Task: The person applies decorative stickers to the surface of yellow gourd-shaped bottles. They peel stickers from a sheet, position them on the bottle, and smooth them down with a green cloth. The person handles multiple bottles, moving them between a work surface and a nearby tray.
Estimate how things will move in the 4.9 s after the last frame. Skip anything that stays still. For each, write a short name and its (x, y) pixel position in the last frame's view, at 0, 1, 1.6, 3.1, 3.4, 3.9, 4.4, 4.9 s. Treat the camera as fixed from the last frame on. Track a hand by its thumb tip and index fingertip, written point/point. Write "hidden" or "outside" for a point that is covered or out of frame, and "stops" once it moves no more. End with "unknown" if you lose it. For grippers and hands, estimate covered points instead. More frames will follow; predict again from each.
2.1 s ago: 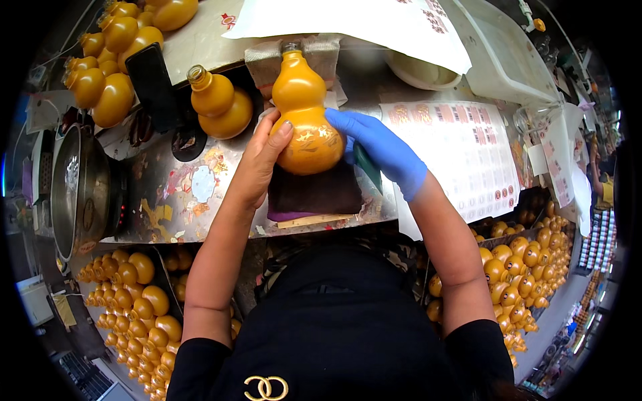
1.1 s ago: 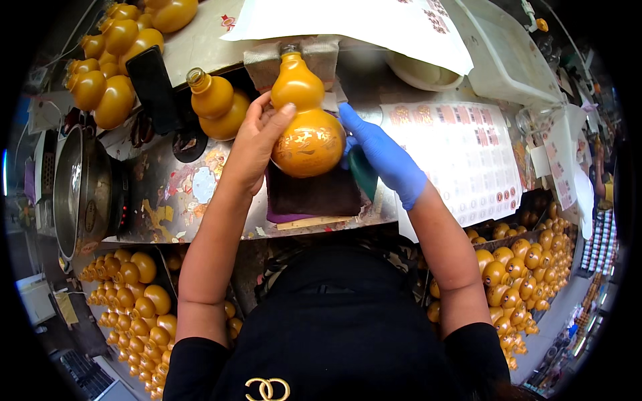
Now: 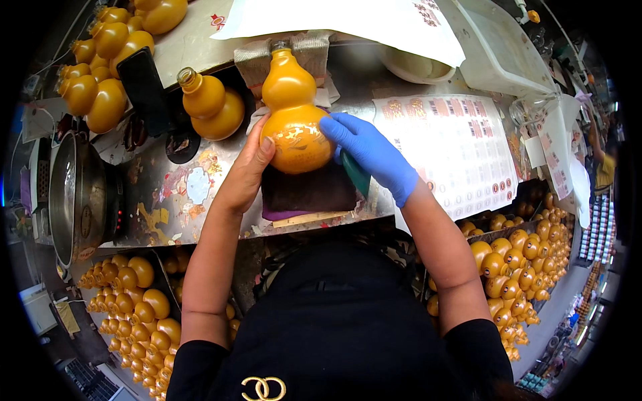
yellow gourd-shaped bottle: (294, 112) (296, 112) (289, 109) (294, 114) (297, 113) (299, 109) (296, 99) (296, 109)
green squeegee card: (356, 173) (362, 143) (309, 114) (348, 121) (357, 121) (273, 170) (280, 157) (301, 172)
left hand: (266, 135)/(273, 115) (257, 121)/(275, 104) (253, 124)/(278, 108) (249, 117)/(270, 104) (250, 115)/(274, 106) (266, 110)/(291, 103) (264, 113)/(286, 104) (249, 118)/(276, 106)
right hand: (322, 120)/(316, 127) (355, 154)/(364, 132) (304, 118)/(302, 92) (339, 115)/(355, 100) (348, 121)/(366, 105) (276, 205)/(261, 186) (275, 164)/(266, 141) (323, 182)/(300, 180)

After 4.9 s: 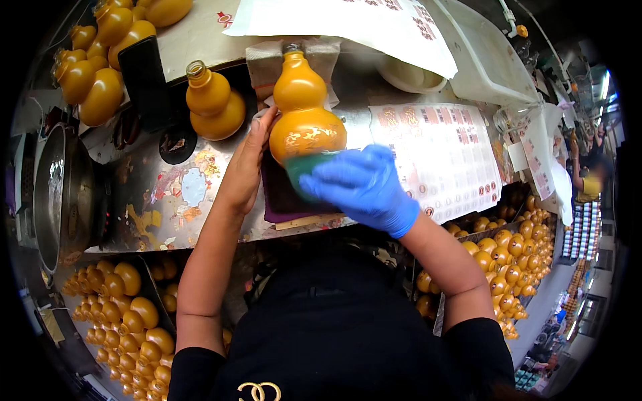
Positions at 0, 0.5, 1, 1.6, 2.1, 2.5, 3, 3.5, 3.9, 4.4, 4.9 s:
green squeegee card: (309, 173) (317, 221) (421, 249) (412, 255) (444, 178) (379, 96) (360, 145) stops
small round blue and gold sticker: (428, 212) (428, 212) (428, 212) (428, 223) (414, 117) (301, 90) stops
left hand: (256, 118)/(278, 109) (245, 121)/(258, 108) (204, 141)/(221, 123) (202, 139)/(220, 120) (259, 103)/(259, 87) (286, 84)/(284, 73) (296, 91)/(284, 77) (289, 88)/(292, 82) (289, 85)/(296, 84) (293, 86)/(298, 84) (285, 82)/(297, 81)
right hand: (329, 184)/(309, 181) (336, 219)/(328, 213) (429, 215)/(427, 227) (423, 226)/(420, 232) (410, 127)/(412, 132) (303, 90)/(319, 81) (308, 93)/(311, 101) (309, 85)/(310, 102) (306, 86)/(310, 104) (303, 89)/(310, 103) (311, 81)/(313, 104)

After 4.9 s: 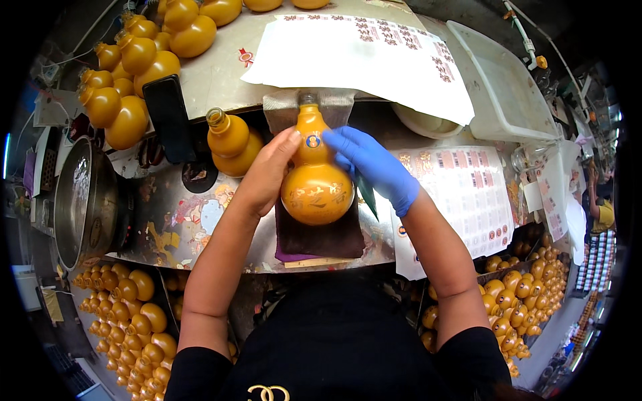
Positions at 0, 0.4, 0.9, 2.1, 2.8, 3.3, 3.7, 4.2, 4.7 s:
green squeegee card: (367, 195) (366, 197) (368, 194) (361, 181) (363, 188) (367, 144) (318, 163) (331, 179) (325, 123)
left hand: (300, 133)/(313, 128) (307, 135)/(315, 131) (300, 132)/(314, 130) (315, 142)/(315, 130) (296, 120)/(314, 126) (308, 144)/(319, 131) (292, 128)/(317, 129) (323, 140)/(320, 133) (314, 135)/(318, 129)
right hand: (325, 133)/(328, 152) (319, 138)/(326, 152) (324, 135)/(324, 151) (318, 118)/(316, 146) (323, 126)/(326, 150) (373, 149)/(367, 129) (336, 173)/(325, 169) (343, 182)/(331, 170) (323, 121)/(319, 105)

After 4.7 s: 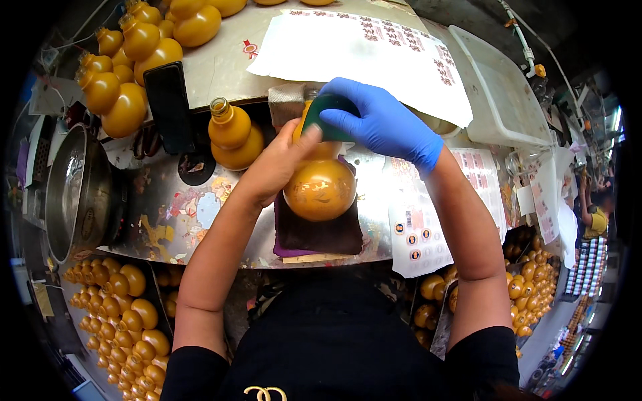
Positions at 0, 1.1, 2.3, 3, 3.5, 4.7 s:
yellow gourd-shaped bottle: (318, 162) (318, 160) (324, 162) (313, 160) (315, 161) (317, 205)
green squeegee card: (330, 117) (332, 103) (321, 145) (328, 160) (348, 161) (342, 217)
small round blue and gold sticker: (316, 135) (316, 135) (316, 135) (316, 135) (316, 135) (308, 195)
left hand: (318, 129)/(321, 124) (311, 144)/(314, 120) (294, 115)/(318, 121) (296, 120)/(316, 127) (331, 142)/(315, 123) (229, 145)/(265, 129)
right hand: (328, 115)/(324, 100) (334, 117)/(328, 101) (343, 151)/(333, 137) (341, 167)/(330, 162) (362, 157)/(353, 152) (321, 173)/(329, 146)

